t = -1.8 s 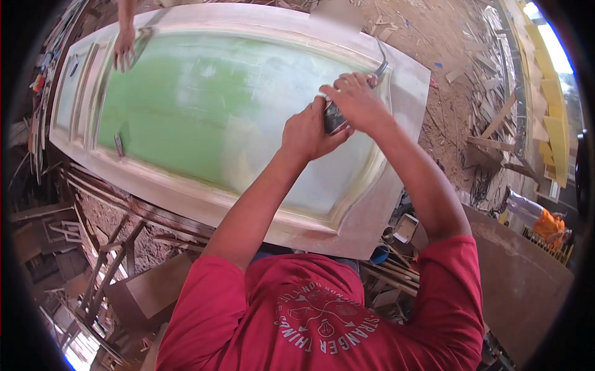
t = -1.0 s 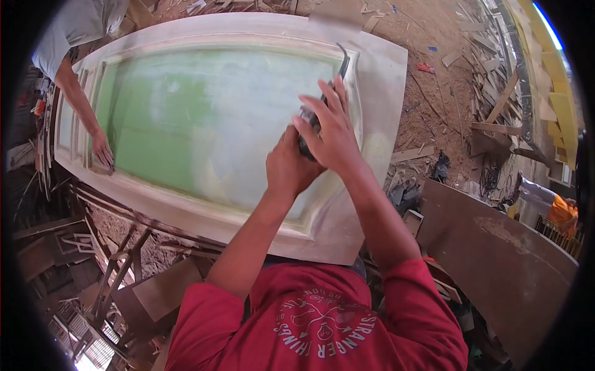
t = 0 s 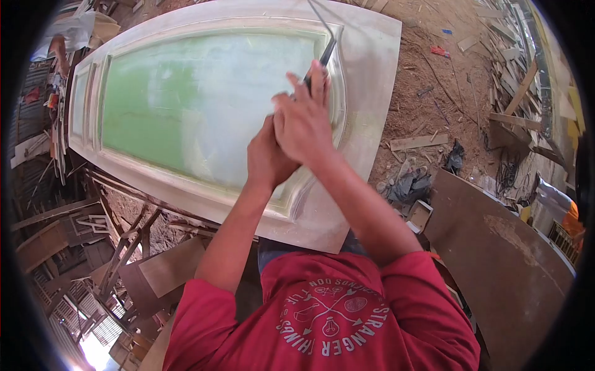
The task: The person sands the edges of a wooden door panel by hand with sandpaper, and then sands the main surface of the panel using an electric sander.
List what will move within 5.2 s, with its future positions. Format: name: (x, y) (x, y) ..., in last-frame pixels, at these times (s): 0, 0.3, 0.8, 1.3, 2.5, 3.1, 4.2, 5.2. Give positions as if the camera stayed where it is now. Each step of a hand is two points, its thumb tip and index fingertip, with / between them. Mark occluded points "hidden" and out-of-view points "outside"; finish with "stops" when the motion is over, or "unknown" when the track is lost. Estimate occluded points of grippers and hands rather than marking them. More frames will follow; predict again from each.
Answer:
electric sander: (296, 116) (304, 90) (249, 153) (249, 74) (241, 67) (195, 120) (205, 92) (197, 92)
left hand: (305, 144)/(286, 120) (314, 111)/(293, 90) (258, 176)/(240, 154) (260, 87)/(240, 70) (245, 82)/(230, 63) (193, 146)/(189, 108) (213, 94)/(195, 84) (208, 79)/(195, 75)
right hand: (280, 110)/(281, 104) (290, 73)/(290, 69) (229, 157)/(232, 153) (237, 53)/(241, 50) (352, 151)/(371, 144) (347, 152)/(376, 153) stops

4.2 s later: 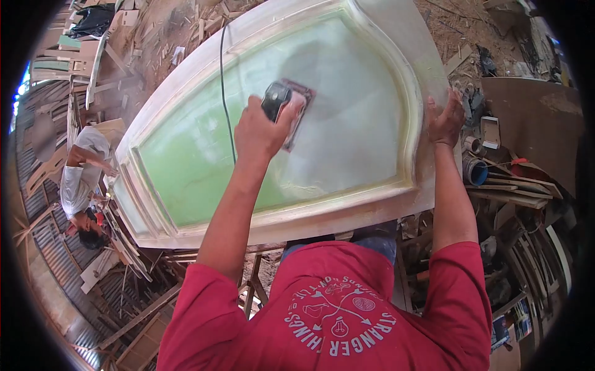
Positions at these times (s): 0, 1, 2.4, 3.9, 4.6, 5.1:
electric sander: (281, 109) (270, 116) (335, 141) (383, 146) (289, 179) (227, 191)
left hand: (293, 107)/(263, 109) (277, 96)/(254, 102) (353, 135)/(318, 119) (403, 168)/(370, 138) (307, 196)/(280, 167) (239, 200)/(220, 180)
right hand: (430, 98)/(450, 88) (429, 99)/(449, 88) (317, 100)/(326, 101) (387, 111)/(391, 110) (288, 148)/(296, 146) (217, 167)/(226, 166)

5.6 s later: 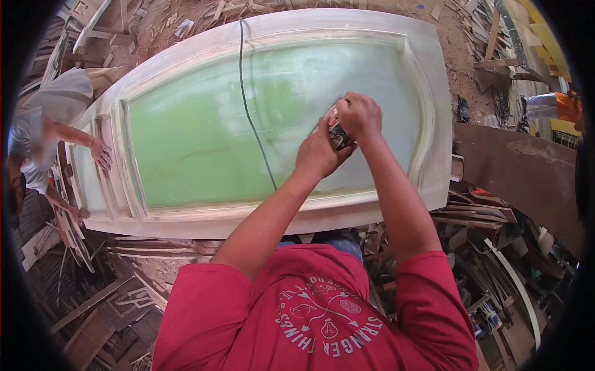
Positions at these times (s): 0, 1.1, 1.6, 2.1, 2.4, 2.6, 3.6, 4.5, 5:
electric sander: (337, 130) (297, 139) (227, 157) (312, 124) (369, 104) (383, 100) (230, 156) (344, 122) (377, 115)
left hand: (355, 145)/(329, 120) (313, 149)/(289, 127) (245, 160)/(226, 147) (329, 132)/(305, 115) (390, 117)/(361, 98) (404, 115)/(373, 90) (247, 157)/(228, 146) (367, 136)/(337, 115) (400, 147)/(372, 111)
right hand: (344, 101)/(345, 104) (299, 105)/(303, 106) (220, 124)/(227, 124) (309, 90)/(313, 92) (369, 76)/(371, 78) (385, 73)/(387, 76) (221, 125)/(227, 125) (347, 94)/(352, 95) (373, 102)/(402, 78)

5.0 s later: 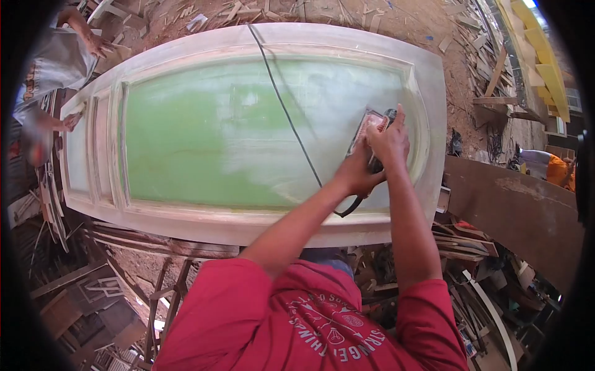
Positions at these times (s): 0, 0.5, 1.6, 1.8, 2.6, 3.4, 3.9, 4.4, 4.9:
electric sander: (374, 139) (297, 144) (300, 152) (341, 152) (326, 169) (236, 180) (306, 173) (297, 196) (286, 171)
sander power cord: (286, 113) (144, 181) (193, 239) (217, 249) (159, 243) (155, 224) (160, 233) (293, 118) (327, 146)
left hand: (392, 173)/(369, 134) (158, 187)/(141, 186) (227, 253)/(216, 251) (254, 269)/(242, 268) (154, 274)/(166, 274) (198, 250)/(194, 247) (174, 242)/(169, 238) (316, 182)/(319, 144) (296, 161)/(292, 145)
right hand: (372, 125)/(403, 106) (292, 135)/(314, 93) (295, 141)/(311, 102) (338, 137)/(357, 103) (325, 156)/(349, 122) (233, 182)/(237, 140) (304, 163)/(321, 128) (272, 172)/(293, 134) (260, 174)/(267, 151)

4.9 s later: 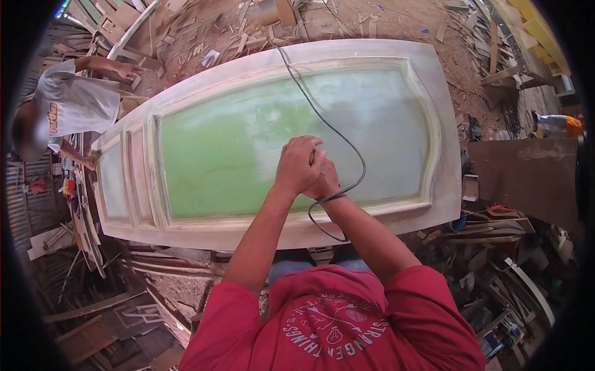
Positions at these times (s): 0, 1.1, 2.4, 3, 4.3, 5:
electric sander: (313, 167) (318, 148) (336, 145) (335, 137) (350, 139) (289, 100)
sander power cord: (344, 139) (451, 117) (430, 106) (481, 149) (364, 228) (364, 228)
left hand: (320, 156)/(315, 143) (308, 104)/(300, 118) (319, 112)/(310, 121) (319, 102)/(309, 111) (357, 107)/(349, 108) (295, 75)/(288, 81)
right hand: (292, 174)/(295, 153) (456, 134)/(468, 118) (386, 72)/(404, 54) (535, 129)/(535, 123) (450, 242)/(458, 239) (283, 107)/(300, 87)

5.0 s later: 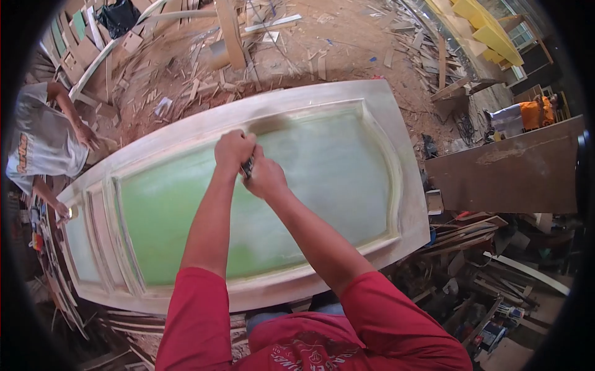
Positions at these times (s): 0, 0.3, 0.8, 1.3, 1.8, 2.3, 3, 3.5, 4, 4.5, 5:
electric sander: (248, 165) (265, 184) (285, 207) (225, 167) (272, 227) (221, 213) (214, 215) (227, 242) (163, 208) (195, 229) (206, 247)
left hand: (251, 137)/(244, 143) (259, 152)/(258, 157) (290, 195)/(277, 192) (221, 144)/(212, 145) (269, 211)/(259, 209) (215, 197)/(208, 197) (206, 200)/(199, 200) (221, 229)/(213, 228) (156, 194)/(153, 195) (187, 215)/(182, 215) (198, 236)/(192, 235)
right hand: (243, 174)/(258, 151) (257, 196)/(271, 167) (288, 233)/(297, 200) (218, 178)/(229, 156) (275, 247)/(278, 215) (225, 231)/(224, 202) (218, 234)/(218, 206) (237, 260)/(230, 231) (167, 223)/(165, 198) (201, 247)/(198, 221) (217, 264)/(209, 237)

